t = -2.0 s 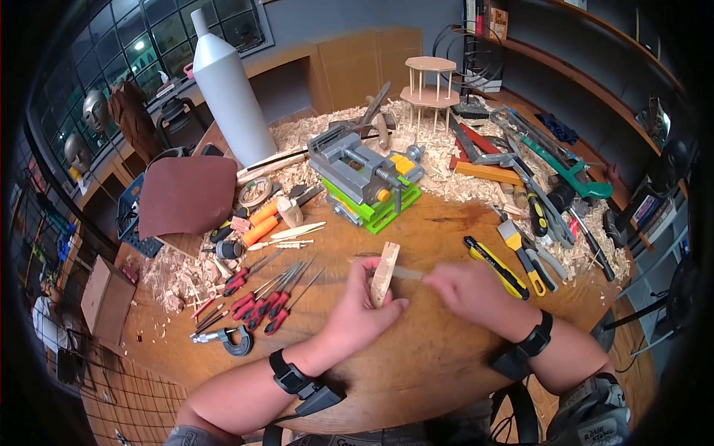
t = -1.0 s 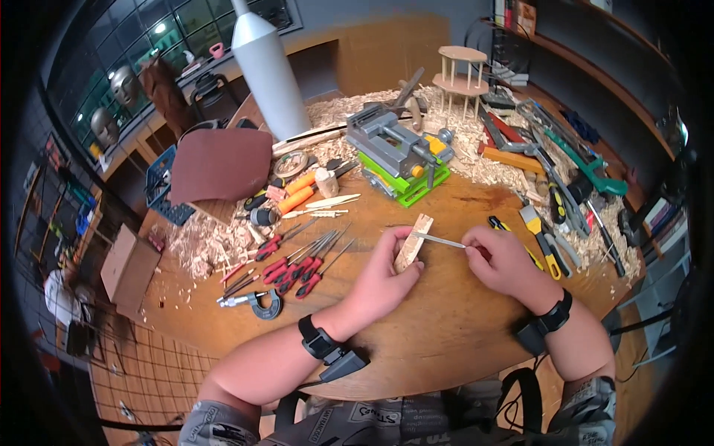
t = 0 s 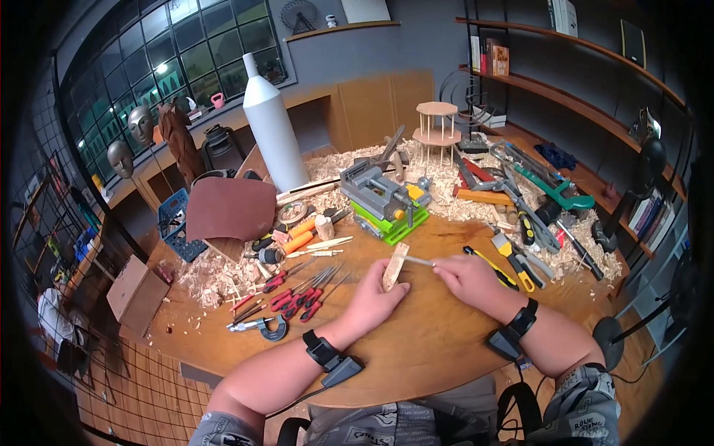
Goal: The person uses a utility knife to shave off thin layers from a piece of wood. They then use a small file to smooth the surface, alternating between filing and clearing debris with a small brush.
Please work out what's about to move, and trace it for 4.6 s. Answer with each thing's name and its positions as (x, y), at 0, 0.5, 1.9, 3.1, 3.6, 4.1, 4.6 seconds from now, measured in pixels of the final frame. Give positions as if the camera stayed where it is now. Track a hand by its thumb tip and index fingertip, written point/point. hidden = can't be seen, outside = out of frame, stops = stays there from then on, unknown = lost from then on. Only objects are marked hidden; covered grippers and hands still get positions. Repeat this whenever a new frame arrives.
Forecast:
small flat file with red handle: (432, 263) (433, 263) (412, 277) (418, 262) (418, 267) (413, 280) (409, 287)
right hand: (439, 273)/(436, 265) (437, 277)/(434, 268) (439, 287)/(413, 271) (437, 276)/(420, 257) (440, 277)/(420, 262) (436, 286)/(415, 271) (432, 293)/(410, 279)

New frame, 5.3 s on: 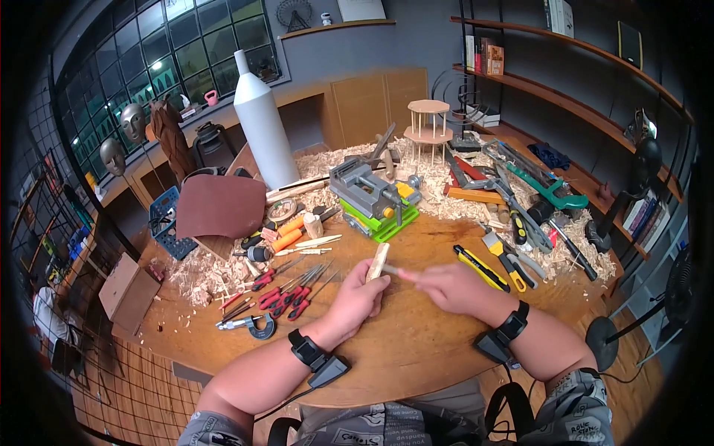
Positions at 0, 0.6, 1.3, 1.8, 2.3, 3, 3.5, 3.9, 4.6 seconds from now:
small flat file with red handle: (404, 274) (401, 274) (403, 273) (410, 259) (413, 255) (411, 259) (412, 260) (411, 260) (404, 277)
right hand: (422, 289)/(399, 273) (420, 289)/(401, 272) (424, 288)/(404, 273) (425, 283)/(407, 266) (428, 273)/(412, 254) (425, 277)/(408, 259) (426, 275)/(411, 257) (424, 282)/(407, 268) (420, 294)/(404, 282)

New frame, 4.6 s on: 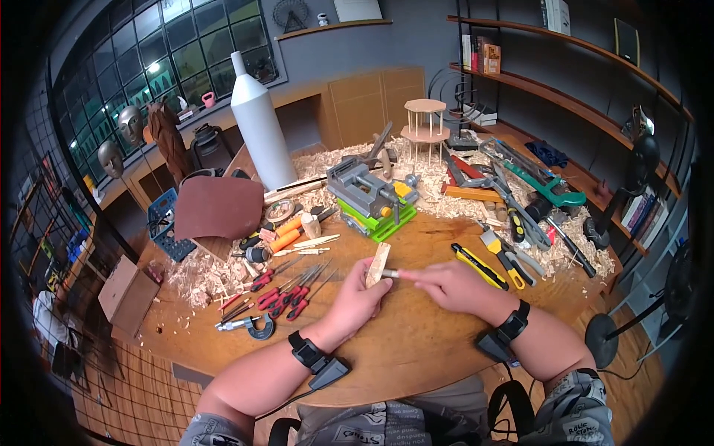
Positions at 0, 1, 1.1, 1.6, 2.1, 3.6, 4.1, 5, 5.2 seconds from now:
small flat file with red handle: (402, 275) (398, 282) (408, 260) (409, 258) (409, 258) (412, 252) (404, 266) (410, 258) (409, 257)
left hand: (391, 279)/(385, 264) (391, 281)/(385, 264) (390, 281)/(384, 265) (389, 281)/(384, 262) (388, 278)/(385, 261) (385, 278)/(385, 262) (384, 275)/(389, 262) (391, 283)/(400, 277) (393, 281)/(401, 281)
right hand: (419, 292)/(402, 280) (420, 286)/(402, 272) (422, 279)/(403, 265) stops

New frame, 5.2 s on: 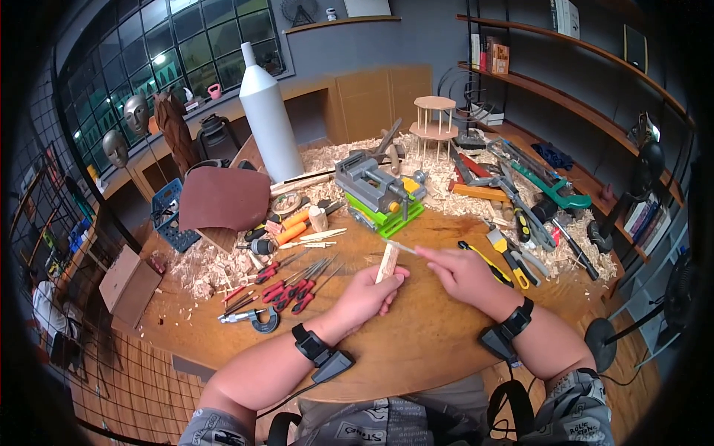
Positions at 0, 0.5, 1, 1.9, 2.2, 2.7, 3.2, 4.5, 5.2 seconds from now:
small pale wooden block: (387, 264) (388, 262) (388, 263) (390, 276) (391, 278) (392, 278) (395, 281) (390, 271) (392, 284)
small flat file with red handle: (417, 253) (428, 237) (419, 245) (414, 270) (416, 271) (421, 267) (421, 264) (427, 254) (395, 292)
left hand: (401, 276)/(408, 276) (401, 272)/(407, 282) (403, 272)/(403, 285) (389, 264)/(403, 273) (391, 266)/(407, 277) (384, 261)/(403, 274) (390, 265)/(411, 278) (404, 286)/(407, 280) (393, 267)/(413, 269)
right hand: (429, 272)/(414, 255) (438, 254)/(429, 236) (434, 262)/(422, 244) (419, 279)/(416, 282) (419, 280)/(418, 285) (423, 276)/(421, 275) (426, 274)/(420, 274) (433, 266)/(434, 258) (420, 273)/(425, 275)

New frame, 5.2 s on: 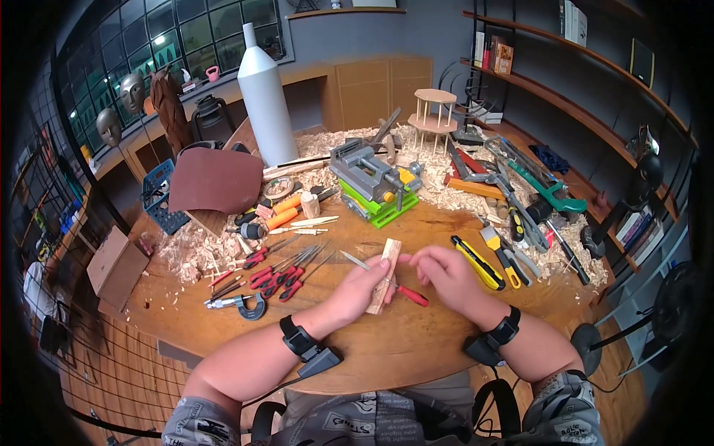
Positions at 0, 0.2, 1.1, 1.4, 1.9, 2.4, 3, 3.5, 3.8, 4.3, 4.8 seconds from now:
small pale wooden block: (384, 275) (390, 284) (431, 246) (432, 241) (442, 241) (404, 251) (410, 246) (426, 236) (406, 248) (423, 228) (419, 228)
small flat file with red handle: (386, 280) (386, 280) (372, 265) (398, 268) (394, 272) (388, 267) (380, 262) (382, 264) (385, 270) (370, 251) (367, 251)
left hand: (386, 258)/(405, 261) (396, 269)/(412, 260) (386, 270)/(394, 260) (402, 275)/(418, 273) (399, 276)/(407, 287) (393, 269)/(406, 267) (385, 265)/(401, 260) (388, 269)/(402, 264) (392, 272)/(406, 266) (375, 255)/(391, 252) (373, 256)/(389, 250)
right hand: (412, 266)/(417, 267) (406, 268)/(408, 260) (423, 256)/(422, 252) (424, 252)/(420, 245) (436, 238)/(432, 231) (419, 259)/(411, 243) (426, 254)/(410, 239) (429, 244)/(420, 223) (415, 264)/(409, 230) (431, 246)/(426, 214) (430, 244)/(423, 217)

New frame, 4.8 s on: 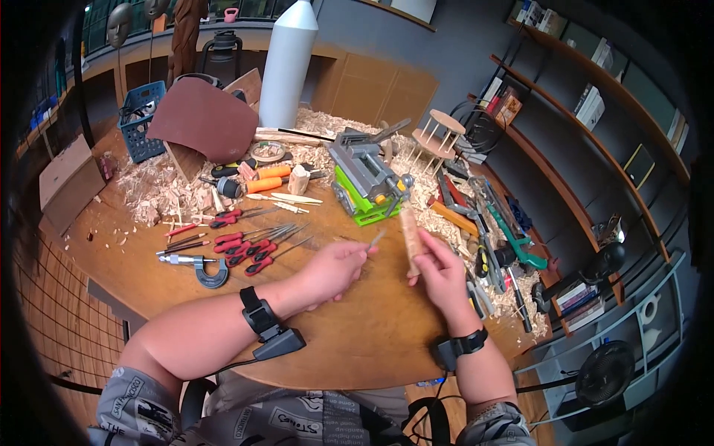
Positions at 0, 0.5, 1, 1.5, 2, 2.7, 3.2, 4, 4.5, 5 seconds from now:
small pale wooden block: (411, 240) (405, 244) (392, 247) (435, 246) (395, 254) (397, 246) (404, 246) (394, 255) stops
small flat file with red handle: (367, 249) (365, 257) (377, 266) (356, 235) (377, 269) (371, 251) (370, 241) (376, 268) (380, 268) (382, 261)
left hand: (363, 254)/(376, 252) (361, 259)/(373, 259) (373, 271)/(383, 275) (354, 238)/(368, 238) (373, 274)/(387, 274) (367, 257)/(382, 258) (363, 249)/(381, 252) (376, 272)/(389, 273) (370, 270)/(384, 269) (376, 269)/(391, 268)
right hand: (417, 258)/(416, 231) (406, 259)/(408, 233) (398, 266)/(397, 240) (440, 257)/(426, 238) (405, 270)/(400, 247) (407, 263)/(405, 247) (415, 262)/(412, 248) (405, 267)/(403, 255) stops

